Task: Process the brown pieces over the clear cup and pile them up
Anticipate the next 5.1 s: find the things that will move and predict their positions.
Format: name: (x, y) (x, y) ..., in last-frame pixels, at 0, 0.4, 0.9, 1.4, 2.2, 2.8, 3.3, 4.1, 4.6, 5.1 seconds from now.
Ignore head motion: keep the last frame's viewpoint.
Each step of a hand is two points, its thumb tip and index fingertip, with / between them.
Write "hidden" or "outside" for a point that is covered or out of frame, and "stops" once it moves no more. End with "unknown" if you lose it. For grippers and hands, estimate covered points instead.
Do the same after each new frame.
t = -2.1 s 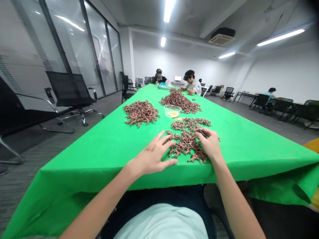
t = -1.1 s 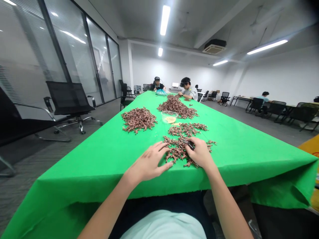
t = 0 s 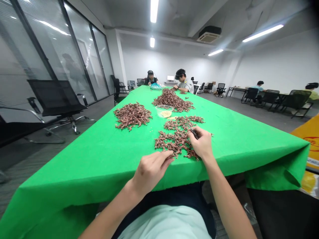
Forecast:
small black-handled cutters: (194, 133) (180, 141) (170, 144) (169, 141) (168, 148) (167, 149) (169, 145) (167, 148) stops
small brown piece: (173, 156) (159, 141) (155, 142) (152, 136) (158, 141) (156, 141) (157, 142) stops
left hand: (173, 162)/(175, 156) (161, 145)/(158, 142) (156, 142)/(157, 142) (157, 141)/(157, 137) (160, 146)/(160, 140) (161, 147)/(159, 140) (161, 146)/(161, 142) (162, 147)/(160, 141) stops
right hand: (189, 132)/(188, 135) (179, 142)/(177, 145) (172, 144)/(170, 148) (170, 140)/(166, 146) (164, 149)/(161, 151) (164, 150)/(161, 155) (168, 147)/(166, 153) (165, 151)/(166, 145) stops

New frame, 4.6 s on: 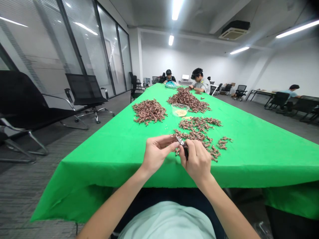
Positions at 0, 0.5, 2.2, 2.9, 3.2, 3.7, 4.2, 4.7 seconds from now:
small black-handled cutters: (183, 145) (184, 147) (199, 136) (220, 132) (237, 130) (225, 131) (194, 141) (186, 143)
small brown piece: hidden hidden hidden hidden (209, 161) (199, 154) (178, 137) (178, 137)
right hand: (182, 147)/(183, 143) (182, 147)/(183, 143) (196, 138)/(195, 138) (221, 135)/(215, 132) (240, 134)/(229, 130) (228, 134)/(219, 132) (191, 142)/(187, 141) (183, 144)/(182, 143)

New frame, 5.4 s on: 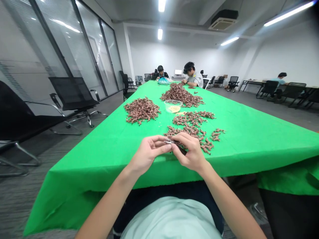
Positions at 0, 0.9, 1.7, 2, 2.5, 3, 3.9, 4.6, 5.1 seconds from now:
small black-handled cutters: (175, 145) (178, 143) (177, 143) (177, 143) (178, 142) (181, 141) (175, 145) stops
left hand: (172, 148)/(171, 142) (173, 144)/(168, 136) (174, 144)/(171, 137) (174, 144)/(171, 137) (174, 144)/(171, 138) (171, 143)/(168, 136) (171, 141)/(169, 135) stops
right hand: (173, 147)/(170, 143) (174, 143)/(172, 145) (173, 144)/(172, 146) (174, 143)/(171, 144) (174, 143)/(172, 146) (177, 142)/(176, 144) (173, 145)/(175, 141) stops

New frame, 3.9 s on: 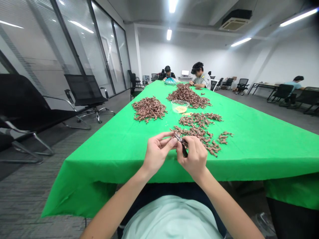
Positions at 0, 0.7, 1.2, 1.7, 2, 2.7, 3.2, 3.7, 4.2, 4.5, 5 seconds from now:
small black-handled cutters: (182, 144) (182, 144) (182, 144) (193, 137) (192, 137) (201, 133) (206, 130) (199, 132) (198, 135) (192, 136) (189, 136)
small brown piece: (175, 135) (174, 135) (174, 135) (167, 129) (154, 105) hidden hidden hidden hidden hidden hidden
small brown piece: hidden hidden hidden hidden hidden hidden (174, 136) (176, 121) (180, 123) (181, 124) (181, 127)
left hand: (178, 140)/(176, 134) (179, 141)/(178, 137) (178, 140)/(177, 136) (171, 133)/(168, 131) (157, 108)/(153, 106) (177, 132)/(169, 130) (177, 138)/(172, 135) (177, 117)/(176, 114) (180, 122)/(181, 119) (180, 125)/(181, 121) (181, 127)/(183, 125)
right hand: (179, 144)/(182, 140) (179, 144)/(181, 140) (180, 144)/(181, 141) (190, 136)/(189, 137) (189, 136)/(188, 138) (206, 129)/(195, 134) (210, 130)/(201, 131) (202, 132)/(195, 136) (194, 135)/(192, 136) (190, 137)/(190, 133) (187, 138)/(189, 135)

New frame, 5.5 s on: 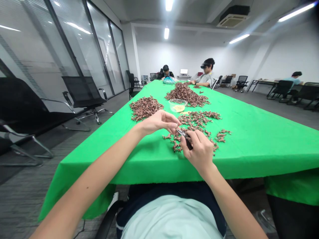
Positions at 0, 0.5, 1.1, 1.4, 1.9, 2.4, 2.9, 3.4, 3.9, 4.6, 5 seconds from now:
small black-handled cutters: (185, 136) (185, 137) (186, 136) (192, 136) (196, 134) (192, 135) (191, 135) (190, 136) (196, 134) stops
small brown piece: (178, 128) (178, 128) (180, 127) (183, 129) (184, 127) (185, 126) (184, 128) (185, 130) (187, 128) (183, 127) (159, 105)
left hand: (178, 128)/(181, 126) (179, 128)/(180, 126) (179, 129)/(180, 125) (180, 136)/(187, 124) (184, 131)/(183, 126) (184, 131)/(185, 125) (184, 135)/(185, 129) (185, 141)/(184, 129) (186, 134)/(188, 125) (184, 133)/(182, 128) (161, 107)/(156, 106)
right hand: (182, 138)/(185, 137) (182, 137)/(187, 138) (184, 137)/(187, 138) (188, 134)/(188, 140) (192, 132)/(191, 134) (189, 134)/(194, 131) (189, 135)/(193, 134) (188, 135)/(193, 136) (193, 133)/(194, 132) (193, 132)/(194, 133) (192, 132)/(192, 134)

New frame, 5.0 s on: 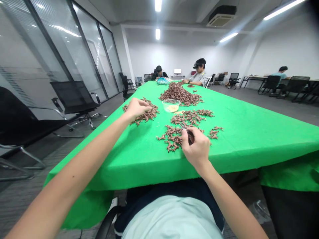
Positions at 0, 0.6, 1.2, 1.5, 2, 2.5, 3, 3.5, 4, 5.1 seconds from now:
small brown piece: (152, 107) (144, 102) hidden hidden hidden hidden hidden hidden hidden hidden
small brown piece: hidden hidden (175, 130) (172, 129) (174, 125) (172, 118) (178, 124) (177, 128) (178, 129) (178, 123)
left hand: (154, 109)/(149, 108) (148, 106)/(146, 104) (175, 133)/(176, 129) (173, 131)/(172, 130) (175, 127)/(171, 124) (175, 122)/(172, 117) (178, 128)/(178, 123) (180, 133)/(181, 125) (181, 132)/(181, 126) (179, 124)/(178, 125)

